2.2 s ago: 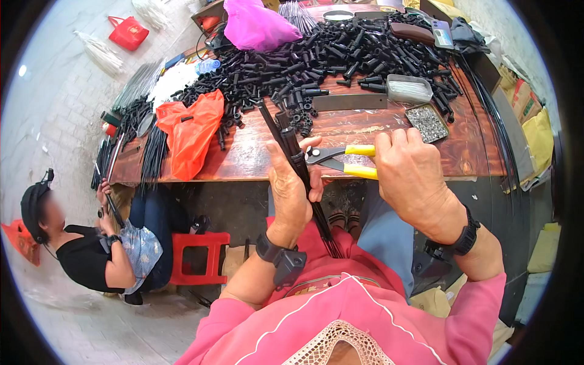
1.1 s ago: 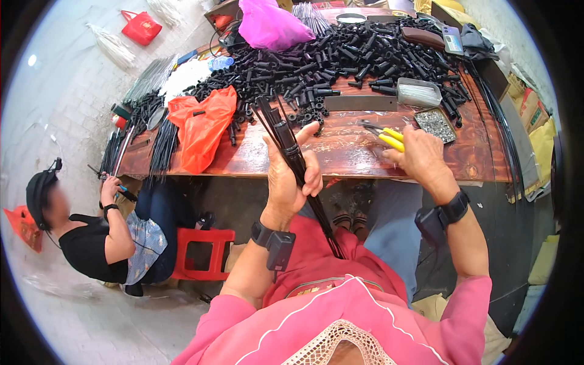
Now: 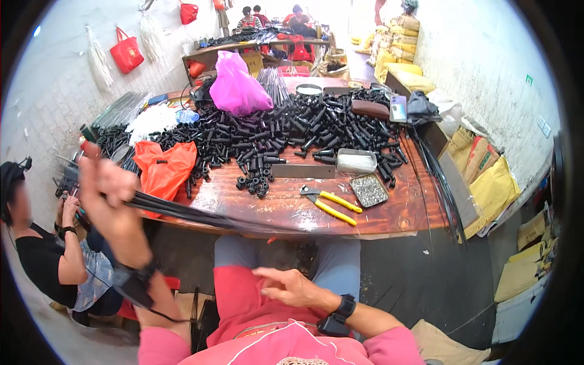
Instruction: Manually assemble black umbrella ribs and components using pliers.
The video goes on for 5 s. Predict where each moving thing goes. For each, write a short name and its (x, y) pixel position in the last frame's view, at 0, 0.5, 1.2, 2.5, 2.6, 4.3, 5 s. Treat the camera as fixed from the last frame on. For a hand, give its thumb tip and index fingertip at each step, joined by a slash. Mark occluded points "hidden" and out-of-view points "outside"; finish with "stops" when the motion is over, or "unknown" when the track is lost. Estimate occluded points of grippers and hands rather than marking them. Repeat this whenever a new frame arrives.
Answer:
wired bundle of black umbrella ribs: (173, 210) (293, 266) (280, 221) (275, 210) (276, 211) (276, 220) (272, 224)
black plastic ring cap: hidden hidden hidden hidden hidden (247, 164) (260, 141)
left hand: (80, 161)/(96, 145) (272, 274)/(269, 283) (286, 191)/(287, 167) (265, 152)/(274, 159) (265, 152)/(274, 158) (249, 170)/(247, 155) (248, 140)/(265, 133)
right hand: (264, 295)/(255, 271) (294, 260)/(297, 263) (281, 179)/(280, 173) (271, 168)/(271, 175) (269, 169)/(271, 177) (281, 177)/(277, 179) (268, 182)/(267, 185)

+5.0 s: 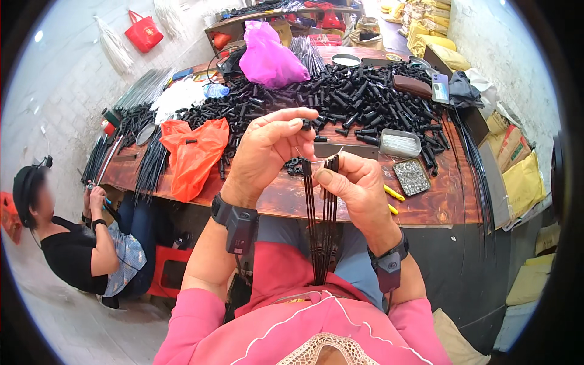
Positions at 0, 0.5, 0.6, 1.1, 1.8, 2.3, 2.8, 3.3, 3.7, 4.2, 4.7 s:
wired bundle of black umbrella ribs: (320, 221) (319, 218) (321, 217) (320, 216) (322, 213) (318, 212) (318, 214) (312, 217) (316, 222) (317, 232) (321, 224)
black plastic ring cap: (308, 124) (311, 147) (311, 147) (309, 134) (315, 141) (312, 142) (312, 146) (300, 148) (305, 155) (301, 174) (316, 153)
left hand: (293, 123)/(312, 114) (295, 142)/(316, 142) (295, 141)/(320, 144) (308, 128)/(318, 117) (307, 127)/(319, 127) (302, 129)/(311, 131) (304, 149)/(315, 140) (296, 156)/(307, 140) (295, 160)/(312, 144) (288, 184)/(317, 168) (314, 164)/(321, 144)
right hand: (318, 174)/(315, 176) (314, 168)/(313, 171) (313, 168)/(314, 171) (312, 168)/(313, 175) (314, 161)/(313, 164) (306, 165)/(312, 166) (304, 167)/(313, 168) (307, 162)/(304, 165) (312, 165)/(311, 175) (311, 185)/(318, 196) (310, 182)/(322, 180)

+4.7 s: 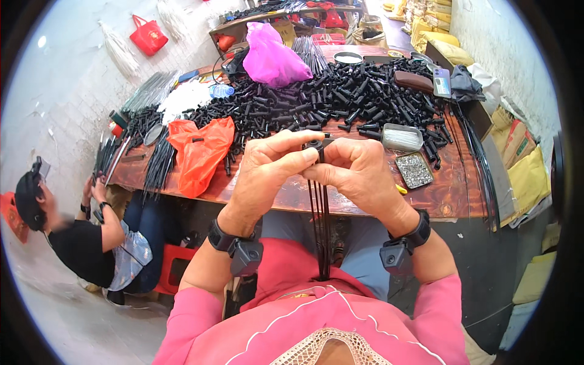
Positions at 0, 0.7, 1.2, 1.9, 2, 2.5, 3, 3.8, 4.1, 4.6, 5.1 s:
yellow-handled pliers: (401, 189) (401, 189) (401, 189) (401, 189) (401, 189) (401, 189) (401, 189) (371, 175) (370, 185) (345, 221) (328, 206)
wired bundle of black umbrella ribs: (320, 214) (329, 211) (330, 211) (322, 212) (320, 204) (320, 214) (315, 224) (299, 237) (292, 239) (293, 233) (286, 230)
black plastic ring cap: (314, 146) (338, 140) (342, 142) (331, 148) (322, 134) (306, 177) (311, 183) (282, 205) (272, 205) (287, 195) (283, 203)
left hand: (312, 156)/(319, 137) (330, 152)/(331, 153) (335, 154)/(335, 156) (329, 169)/(348, 153) (326, 150)/(338, 139) (308, 212)/(329, 185) (295, 183)/(324, 196) (269, 205)/(295, 215) (259, 203)/(284, 213) (268, 177)/(312, 184) (263, 191)/(307, 189)
right hand: (308, 173)/(321, 172) (336, 158)/(328, 160) (340, 167)/(337, 165) (331, 180)/(316, 186) (320, 202)/(307, 197) (316, 235)/(318, 233) (334, 198)/(330, 177) (369, 183)/(382, 172) (366, 191)/(380, 178) (346, 235)/(341, 213) (334, 211)/(325, 183)

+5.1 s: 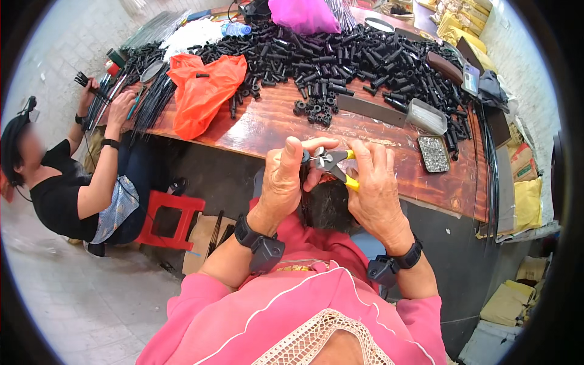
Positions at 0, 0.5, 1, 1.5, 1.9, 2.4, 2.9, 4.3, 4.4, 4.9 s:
yellow-handled pliers: (350, 170) (357, 172) (358, 212) (364, 216) (372, 221) (375, 210) (368, 199) (360, 186) (378, 183) (442, 144)
wired bundle of black umbrella ribs: (304, 190) (308, 193) (313, 201) (318, 204) (315, 200) (324, 188) (320, 187) (315, 186) (317, 190) (341, 193)
black plastic ring cap: (305, 157) (308, 175) (310, 192) (317, 194) (314, 191) (323, 179) (321, 171) (315, 162) (316, 162) (327, 166)
left hand: (287, 138)/(331, 146) (301, 157)/(334, 159) (337, 222)/(339, 189) (339, 226)/(342, 197) (337, 224)/(342, 188) (345, 217)/(353, 187) (306, 135)/(350, 173) (297, 134)/(339, 154) (296, 134)/(341, 152) (319, 164)/(335, 180)
right hand: (354, 177)/(353, 143) (364, 168)/(366, 148) (360, 244)/(346, 214) (363, 246)/(359, 217) (367, 254)/(351, 227) (370, 251)/(363, 219) (359, 214)/(369, 198) (356, 190)/(366, 183) (368, 190)/(377, 181) (438, 157)/(442, 153)

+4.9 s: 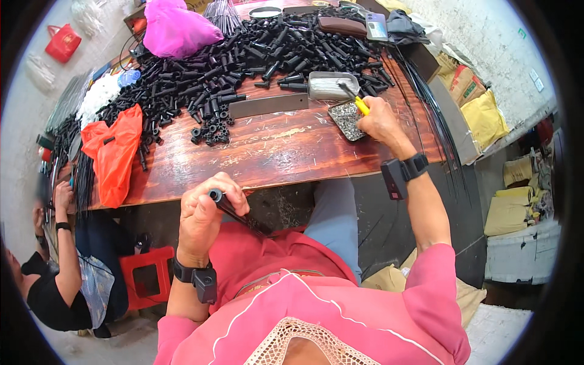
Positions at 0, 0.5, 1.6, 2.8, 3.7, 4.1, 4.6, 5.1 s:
yellow-handled pliers: (360, 104) (359, 100) (377, 95) (260, 174) (260, 189) (271, 178) (263, 188) (263, 194)
wired bundle of black umbrella ribs: (242, 215) (245, 209) (250, 217) (231, 221) (236, 215) (225, 227) (220, 218) (224, 222)
black plastic ring cap: (215, 195) (219, 182) (237, 185) (223, 191) (230, 190) (209, 196) (211, 197) (216, 202)
left hand: (199, 202)/(236, 202) (199, 184)/(237, 187) (220, 180)/(255, 182) (193, 175)/(238, 162) (202, 174)/(244, 160) (188, 177)/(235, 167) (184, 178)/(239, 174) (189, 180)/(241, 180)
right hand: (362, 119)/(366, 112) (357, 118)/(357, 108) (362, 103)/(360, 96) (235, 186)/(233, 171) (237, 189)/(237, 176) (263, 192)/(262, 178) (278, 191)/(270, 174) (285, 192)/(266, 169)

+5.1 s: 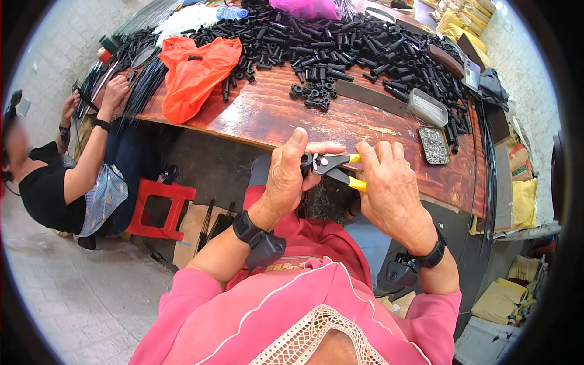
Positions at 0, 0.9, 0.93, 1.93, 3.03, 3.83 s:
yellow-handled pliers: (354, 172) (353, 173) (354, 172) (397, 145) stops
wired bundle of black umbrella ribs: (305, 182) (295, 181) (295, 182) (157, 179) (200, 231) hidden
bunch of loose black umbrella ribs: hidden hidden hidden hidden (496, 170) (504, 161)
left hand: (294, 126)/(336, 150) (279, 126)/(331, 158) (280, 125)/(332, 159) (54, 169)/(71, 165) (211, 214)/(212, 222) (208, 223)/(209, 230)
right hand: (368, 180)/(364, 151) (366, 176)/(371, 166) (368, 174)/(373, 165) (418, 141)/(434, 141) (492, 206)/(495, 186) (516, 208)/(519, 216)

